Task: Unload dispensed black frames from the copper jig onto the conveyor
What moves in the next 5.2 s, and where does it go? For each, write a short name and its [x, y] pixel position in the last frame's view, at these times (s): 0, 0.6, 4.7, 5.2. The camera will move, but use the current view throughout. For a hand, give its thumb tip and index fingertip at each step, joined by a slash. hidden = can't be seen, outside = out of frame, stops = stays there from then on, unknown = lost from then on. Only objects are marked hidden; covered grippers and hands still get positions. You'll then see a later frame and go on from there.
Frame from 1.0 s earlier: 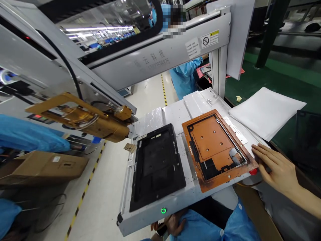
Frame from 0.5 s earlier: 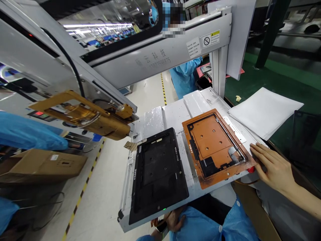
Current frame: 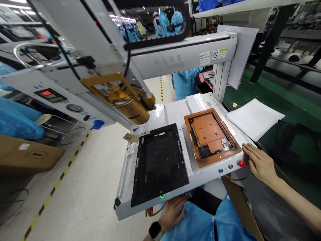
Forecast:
black hinged jig lid: [160, 164] [160, 162] hidden [122, 156]
right hand: [250, 157]/[242, 146] [258, 167]/[248, 165] [163, 192]/[162, 189] [164, 187]/[161, 187]

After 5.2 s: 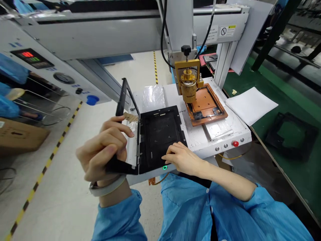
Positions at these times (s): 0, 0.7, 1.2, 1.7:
black hinged jig lid: [125, 131] [150, 129] [160, 135] [160, 135]
left hand: [116, 145]/[117, 156] [163, 147]/[164, 146] [191, 156]/[190, 152] [198, 185]/[192, 191]
right hand: [166, 161]/[163, 161] [176, 175]/[169, 162] [249, 137]/[243, 133] [239, 121]/[242, 114]

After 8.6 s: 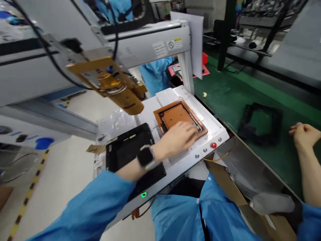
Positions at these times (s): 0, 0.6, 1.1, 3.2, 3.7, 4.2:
copper hinged jig lid: [180, 122] [180, 127] [171, 125] hidden hidden [161, 128]
thin black plastic frame: [180, 120] [180, 120] [184, 129] outside outside outside
thin black plastic frame: hidden hidden hidden [253, 126] [253, 125] [233, 115]
left hand: [197, 139]/[197, 137] [197, 108]/[187, 115] [178, 107]/[171, 118] unknown

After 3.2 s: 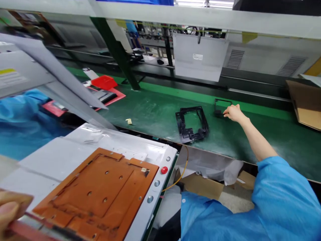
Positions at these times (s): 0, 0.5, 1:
thin black plastic frame: [223, 108] [220, 97] [220, 97]
thin black plastic frame: [192, 124] [191, 124] [170, 124]
right hand: [225, 114]/[223, 114] [193, 137]/[192, 133] [180, 147]/[176, 148]

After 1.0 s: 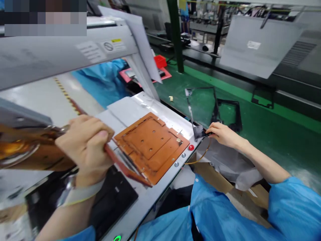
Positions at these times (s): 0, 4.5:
copper hinged jig lid: [113, 151] [167, 139]
thin black plastic frame: [202, 112] [166, 138]
left hand: [104, 134]/[103, 146] [19, 208]/outside
right hand: [209, 134]/[205, 134] [197, 122]/[193, 119]

